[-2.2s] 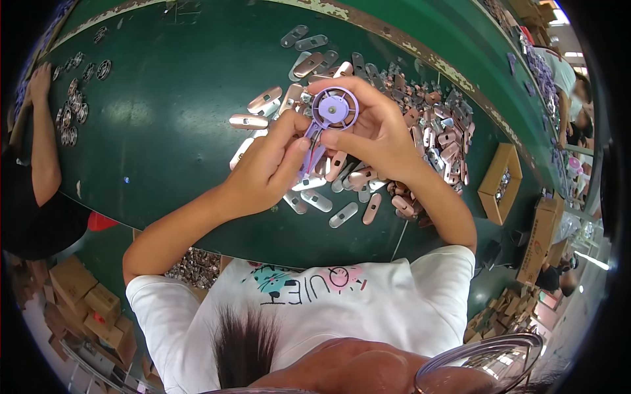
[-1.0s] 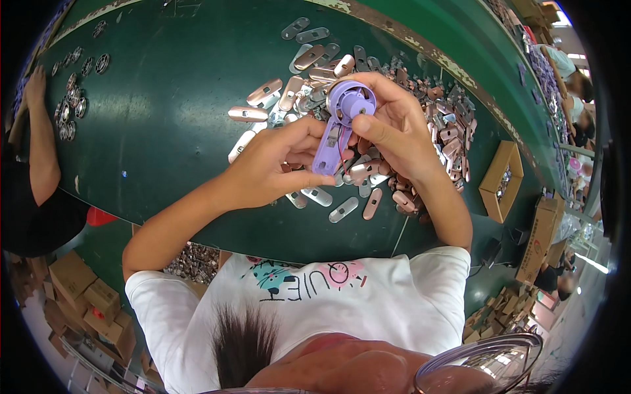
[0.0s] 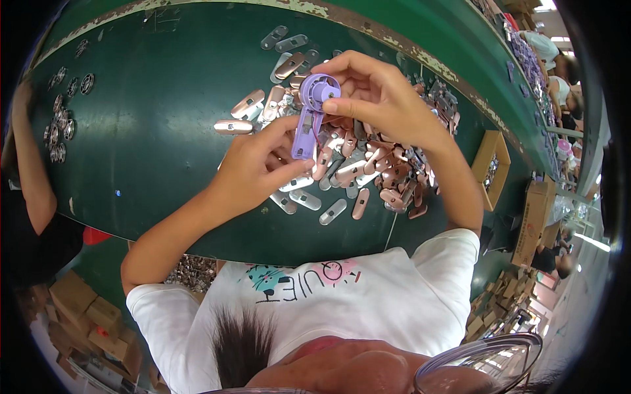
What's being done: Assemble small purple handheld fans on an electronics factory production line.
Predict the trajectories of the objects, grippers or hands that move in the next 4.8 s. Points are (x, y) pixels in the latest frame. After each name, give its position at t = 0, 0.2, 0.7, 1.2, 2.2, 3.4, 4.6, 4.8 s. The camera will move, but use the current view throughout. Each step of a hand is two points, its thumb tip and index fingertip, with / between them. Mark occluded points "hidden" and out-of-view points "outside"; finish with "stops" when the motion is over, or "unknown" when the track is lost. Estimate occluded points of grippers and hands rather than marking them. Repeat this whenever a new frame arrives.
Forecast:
purple fan housing: (313, 112) (326, 14) hidden hidden hidden hidden hidden hidden
oval metallic cover plate: hidden hidden hidden hidden (284, 131) (298, 127) (300, 151) (291, 141)
left hand: (309, 165)/(308, 120) (295, 151)/(287, 103) (275, 136)/(278, 110) (269, 133)/(265, 114) (279, 127)/(272, 116) (296, 144)/(294, 134) (294, 148)/(294, 146) (292, 139)/(292, 142)
right hand: (327, 107)/(318, 78) outside (311, 106)/(297, 88) (304, 134)/(297, 124) (315, 140)/(313, 125) (312, 141)/(313, 130) outside outside

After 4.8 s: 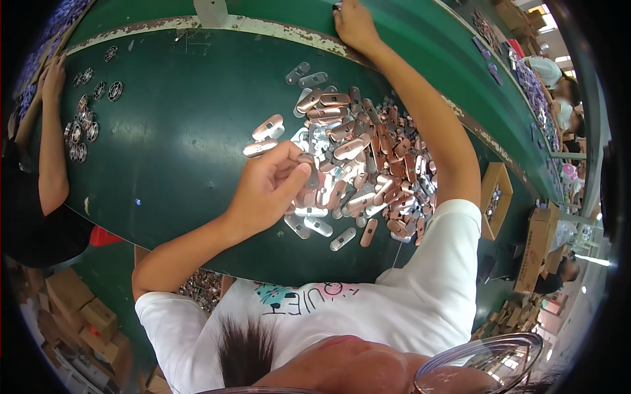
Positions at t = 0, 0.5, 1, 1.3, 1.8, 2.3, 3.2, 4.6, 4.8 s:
purple fan housing: (338, 6) (362, 118) (327, 162) (325, 158) (320, 155) (332, 153) hidden hidden hidden
oval metallic cover plate: (309, 170) (314, 165) (325, 185) hidden hidden hidden hidden hidden hidden
left hand: (309, 169)/(309, 171) (303, 160)/(310, 162) (311, 171)/(324, 173) (318, 176)/(326, 177) (310, 172)/(314, 174) (328, 202)/(323, 187) (292, 165)/(289, 149) (297, 152)/(304, 134) (292, 148)/(295, 133)
right hand: (330, 11)/outside (355, 115)/(347, 82) (311, 159)/(324, 124) (307, 156)/(321, 121) (322, 156)/(312, 125) (334, 147)/(324, 124) (329, 115)/(325, 106) (324, 155)/(321, 141) (323, 155)/(320, 141)

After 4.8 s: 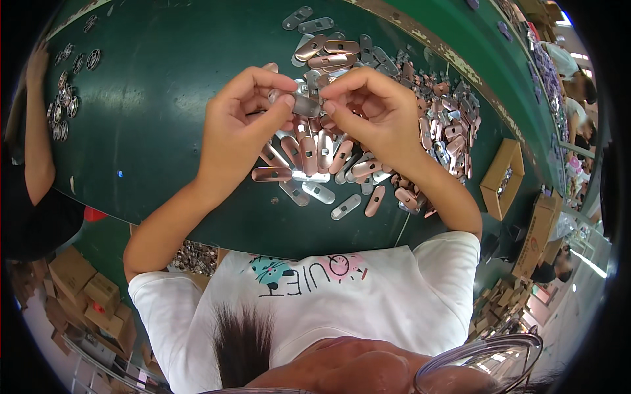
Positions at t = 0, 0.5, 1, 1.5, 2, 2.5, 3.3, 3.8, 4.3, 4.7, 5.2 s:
purple fan housing: hidden hidden hidden hidden hidden (388, 61) (333, 130) (328, 128) (293, 116) (298, 116) (309, 108)
oval metallic cover plate: (297, 102) (302, 100) (301, 111) (310, 117) (324, 158) (309, 149) hidden hidden hidden hidden hidden
left hand: (289, 102)/(293, 85) (302, 109)/(300, 82) (295, 111)/(297, 102) (303, 119)/(309, 104) (321, 157)/(329, 144) (298, 130)/(308, 119) (311, 137)/(324, 135) (313, 139)/(321, 138) (279, 130)/(285, 119) (282, 127)/(289, 109) (290, 114)/(292, 116)
right hand: (328, 111)/(324, 95) (320, 112)/(321, 99) (304, 131)/(313, 112) outside outside (369, 37)/(370, 10) (316, 118)/(333, 88) (311, 117)/(331, 87) (307, 127)/(305, 85) (306, 126)/(308, 106) (312, 116)/(320, 91)

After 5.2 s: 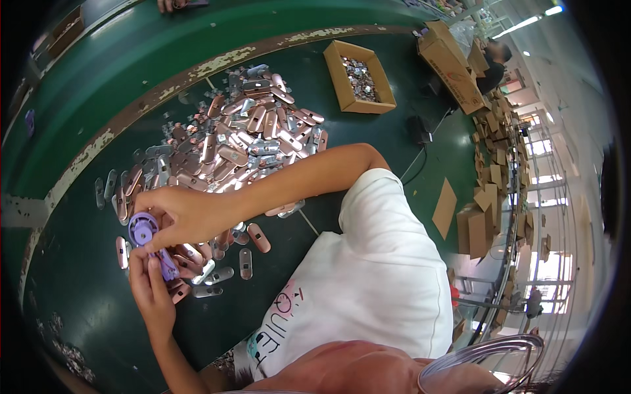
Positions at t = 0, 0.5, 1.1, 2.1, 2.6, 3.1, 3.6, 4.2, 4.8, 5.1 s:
purple fan housing: (153, 244) (153, 250) (162, 234) (187, 253) (164, 243) (159, 234) (128, 41) hidden hidden hidden
oval metallic cover plate: hidden hidden hidden hidden hidden hidden hidden hidden (148, 266) (138, 257)
left hand: (151, 258)/(156, 254) (155, 262)/(156, 259) (194, 271)/(171, 257) (236, 283)/(211, 265) (203, 269)/(182, 240) (199, 268)/(174, 231) (181, 260)/(167, 247) (179, 260)/(156, 236) (133, 257)/(127, 245) (129, 251)/(121, 240)
right hand: (152, 254)/(145, 231) (161, 260)/(146, 234) (159, 246)/(140, 221) (183, 269)/(155, 247) (162, 252)/(133, 233) (162, 241)/(132, 218) (114, 57)/(115, 39) (153, 202)/(141, 199) (164, 196)/(157, 196) (164, 199)/(155, 196)

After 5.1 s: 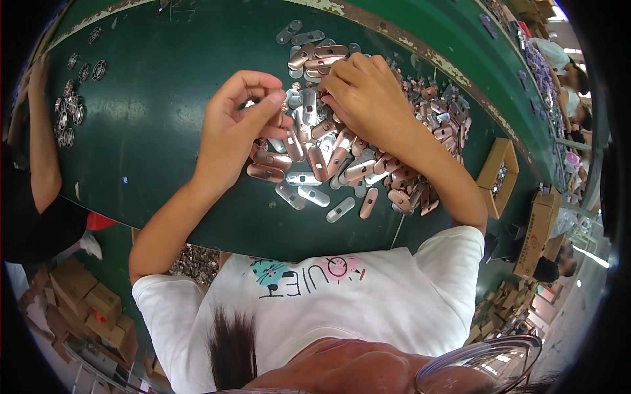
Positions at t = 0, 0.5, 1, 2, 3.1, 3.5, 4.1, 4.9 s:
oval metallic cover plate: (277, 110) (314, 108) (258, 86) (226, 71) (290, 106) (288, 107) (276, 111) (317, 162)
left hand: (277, 97)/(276, 82) (306, 115)/(307, 107) (251, 83)/(253, 75) (214, 73)/(216, 65) (282, 111)/(285, 107) (282, 112)/(283, 107) (265, 114)/(268, 108) (311, 163)/(304, 156)
right hand: (337, 99)/(335, 90) (349, 90)/(350, 85) (306, 82)/(310, 72) (272, 104)/(265, 99) (303, 109)/(298, 97) (299, 114)/(298, 99) (280, 122)/(284, 112) outside

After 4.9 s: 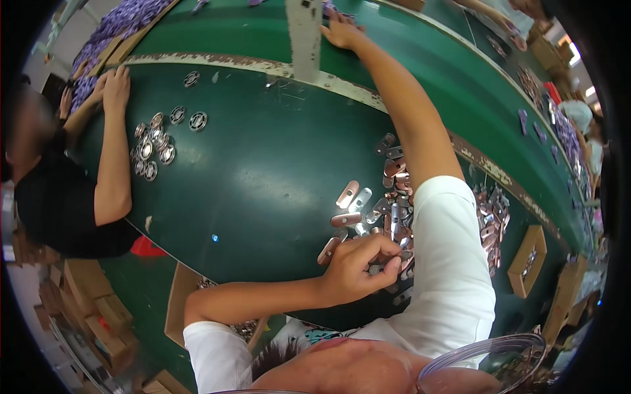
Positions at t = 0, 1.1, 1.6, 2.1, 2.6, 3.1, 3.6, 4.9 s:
purple fan housing: (333, 12) (434, 199) (403, 212) (398, 214) (398, 214) (412, 216) (424, 224) hidden
oval metallic cover plate: (402, 260) (380, 214) hidden hidden hidden hidden hidden hidden
left hand: (397, 260)/(394, 255) (376, 211)/(376, 208) (384, 221)/(393, 221) (389, 229)/(388, 224) (387, 228)/(385, 224) (393, 259)/(385, 245) (407, 260)/(402, 215) (406, 193)/(408, 179)
right hand: (321, 29)/(332, 9) (427, 183)/(418, 165) (396, 207)/(400, 179) (400, 213)/(395, 178) (402, 218)/(396, 194) (422, 221)/(417, 199) (425, 226)/(421, 201) (492, 259)/(504, 255)

